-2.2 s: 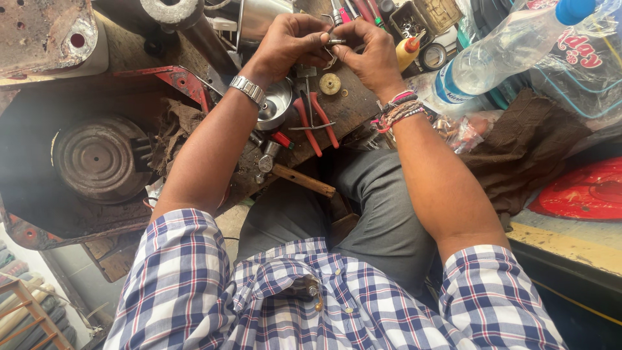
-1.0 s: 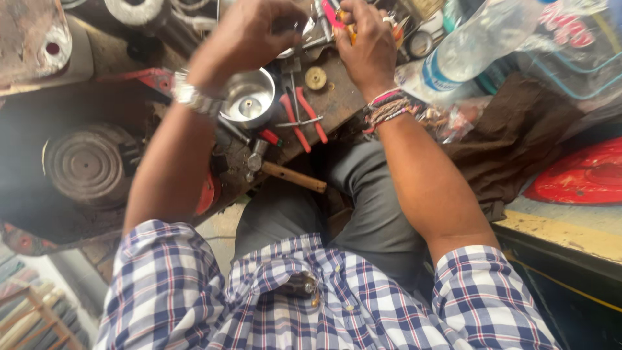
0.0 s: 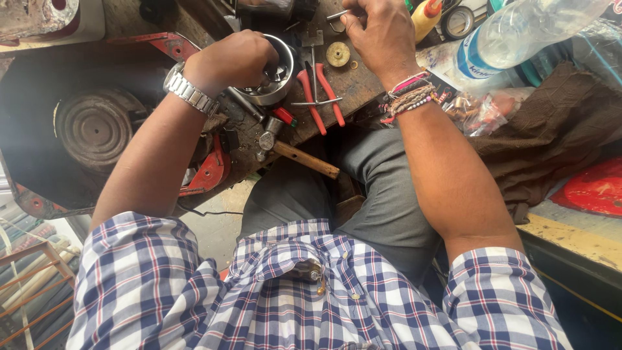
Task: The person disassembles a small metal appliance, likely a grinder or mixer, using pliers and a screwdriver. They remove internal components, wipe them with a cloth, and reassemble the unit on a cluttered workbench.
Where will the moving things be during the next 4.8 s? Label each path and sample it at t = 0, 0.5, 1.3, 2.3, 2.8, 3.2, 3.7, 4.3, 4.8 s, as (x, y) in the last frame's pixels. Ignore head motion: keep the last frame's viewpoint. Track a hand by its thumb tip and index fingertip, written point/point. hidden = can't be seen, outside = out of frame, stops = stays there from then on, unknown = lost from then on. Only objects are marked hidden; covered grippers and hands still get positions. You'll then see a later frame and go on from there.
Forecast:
small steel mixer jar with black base: (269, 72) (269, 72) (346, 9) (337, 17) (313, 32) (300, 36) (295, 31) (299, 29) (306, 40)
steel mixer blade with shaft: (273, 74) (263, 79) (340, 8) (343, 18) hidden hidden hidden hidden hidden
left hand: (260, 73)/(271, 63) (245, 61)/(220, 61) (297, 13)/outside (306, 29)/(299, 3) (304, 42)/(306, 27) (296, 40)/(299, 25) (281, 36)/(291, 16) (286, 41)/(298, 18) (290, 46)/(315, 31)
right hand: (343, 17)/(350, 7) (338, 20)/(344, 14) outside outside (341, 6)/(329, 43) outside/(338, 39) outside (316, 63)/outside (317, 76)/outside

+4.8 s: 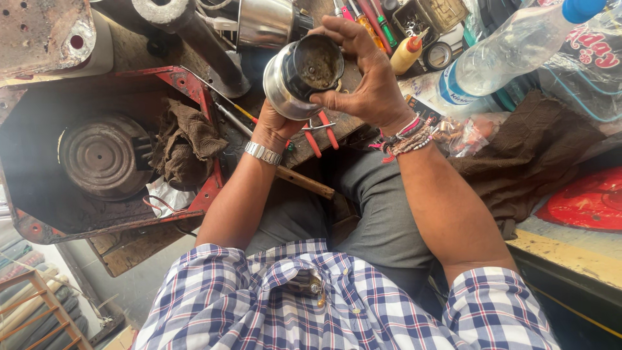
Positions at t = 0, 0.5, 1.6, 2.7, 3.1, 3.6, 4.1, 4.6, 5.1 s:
small steel mixer jar with black base: (302, 75) (308, 48) (268, 119) stops
steel mixer blade with shaft: hidden hidden hidden (315, 7) (312, 4) outside outside outside (356, 50)
large pliers with dark red handles: (372, 21) (372, 21) (372, 21) (372, 21) (372, 21) (372, 21) (344, 8) (305, 67) (316, 64)
green-handled screwdriver: (386, 30) (386, 30) (386, 30) (359, 26) (351, 25) (338, 41) (328, 50) stops
left hand: (287, 79)/(309, 65) (273, 66)/(287, 59) outside (326, 3)/(319, 5) (324, 2)/(318, 1) (325, 2)/(320, 0) (323, 0)/(321, 2) outside (354, 66)/(354, 50)
right hand: (313, 106)/(328, 27) (334, 66)/(356, 11) (324, 75)/(328, 68) (359, 38)/(361, 32) (368, 35)/(373, 25) (367, 35)/(373, 20) (347, 26)/(364, 13) (317, 82)/(332, 56) (353, 3)/outside

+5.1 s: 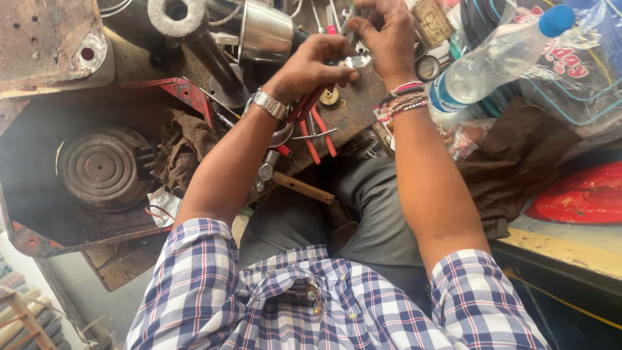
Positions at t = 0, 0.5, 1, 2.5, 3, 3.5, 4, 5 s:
steel mixer blade with shaft: (355, 62) (356, 72) (356, 78) (327, 15) (318, 5) (304, 10) (289, 17) (294, 15)
large pliers with dark red handles: (326, 73) (327, 75) (336, 54) (396, 14) (412, 13) (405, 26) (377, 44) (379, 38)
left hand: (354, 77)/(353, 63) (357, 87)/(355, 75) (353, 93)/(353, 79) (333, 24)/(329, 16) (324, 9)/(323, 9) (304, 16)/(303, 12) (295, 28)/(289, 13) (306, 19)/(297, 18)
right hand: (351, 21)/(358, 9) (362, 29)/(366, 25) (359, 25)/(369, 30) (404, 12)/(401, 26) (426, 16)/(418, 35) (412, 37)/(407, 45) (388, 74)/(386, 79) (367, 55)/(363, 63)

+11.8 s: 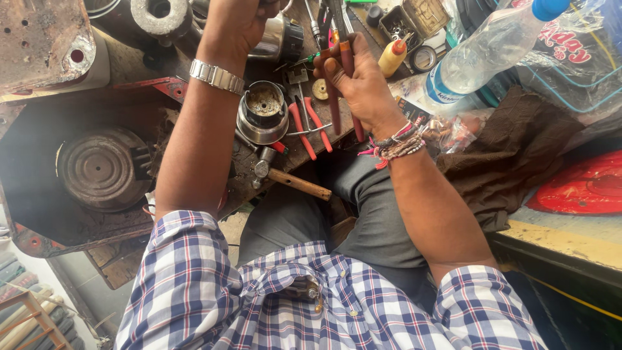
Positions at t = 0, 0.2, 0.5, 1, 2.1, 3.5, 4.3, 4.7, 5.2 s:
large pliers with dark red handles: (338, 58) (333, 55) (331, 56) (336, 59) (333, 57) (349, 56) (365, 54) stops
thin metal T-wrench: (306, 123) (306, 123) (306, 123) (306, 123) (306, 123) (306, 123) (306, 123) (306, 123) (311, 102)
right hand: (325, 58)/(329, 50) (322, 65)/(326, 54) (319, 66)/(326, 53) (322, 56)/(334, 57) (321, 58)/(311, 48) (332, 44)/(331, 64) (345, 40)/(343, 54) stops

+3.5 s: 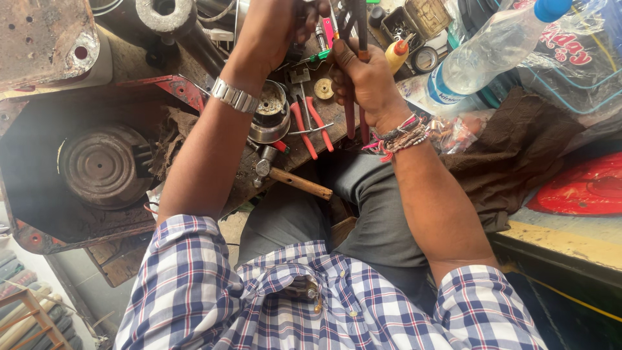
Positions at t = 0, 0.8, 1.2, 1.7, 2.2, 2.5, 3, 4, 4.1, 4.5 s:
large pliers with dark red handles: (352, 56) (368, 55) (369, 53) (371, 52) (382, 47) (381, 47) (378, 49) (375, 45) stops
pliers with bright red handles: (307, 119) (307, 119) (308, 116) (308, 113) (337, 89) (321, 63) (346, 81) (343, 70) (344, 73) (352, 76)
thin metal T-wrench: (309, 122) (309, 122) (309, 122) (315, 102) (329, 57) (338, 31) (321, 36) hidden hidden hidden
left hand: outside (345, 150)/(328, 117) (337, 144)/(303, 113) (319, 127)/(319, 123) (333, 119)/(342, 96) (320, 105)/(333, 68) (318, 137)/(350, 89) (318, 128)/(352, 60) (318, 131)/(353, 64) (320, 131)/(357, 64)
right hand: (335, 44)/(334, 64) (348, 40)/(346, 55) (353, 37)/(350, 52) (352, 38)/(349, 52) (366, 32)/(363, 47) (364, 33)/(361, 48) (358, 37)/(358, 49) (357, 40)/(353, 43) (359, 40)/(356, 45) (359, 38)/(356, 48)

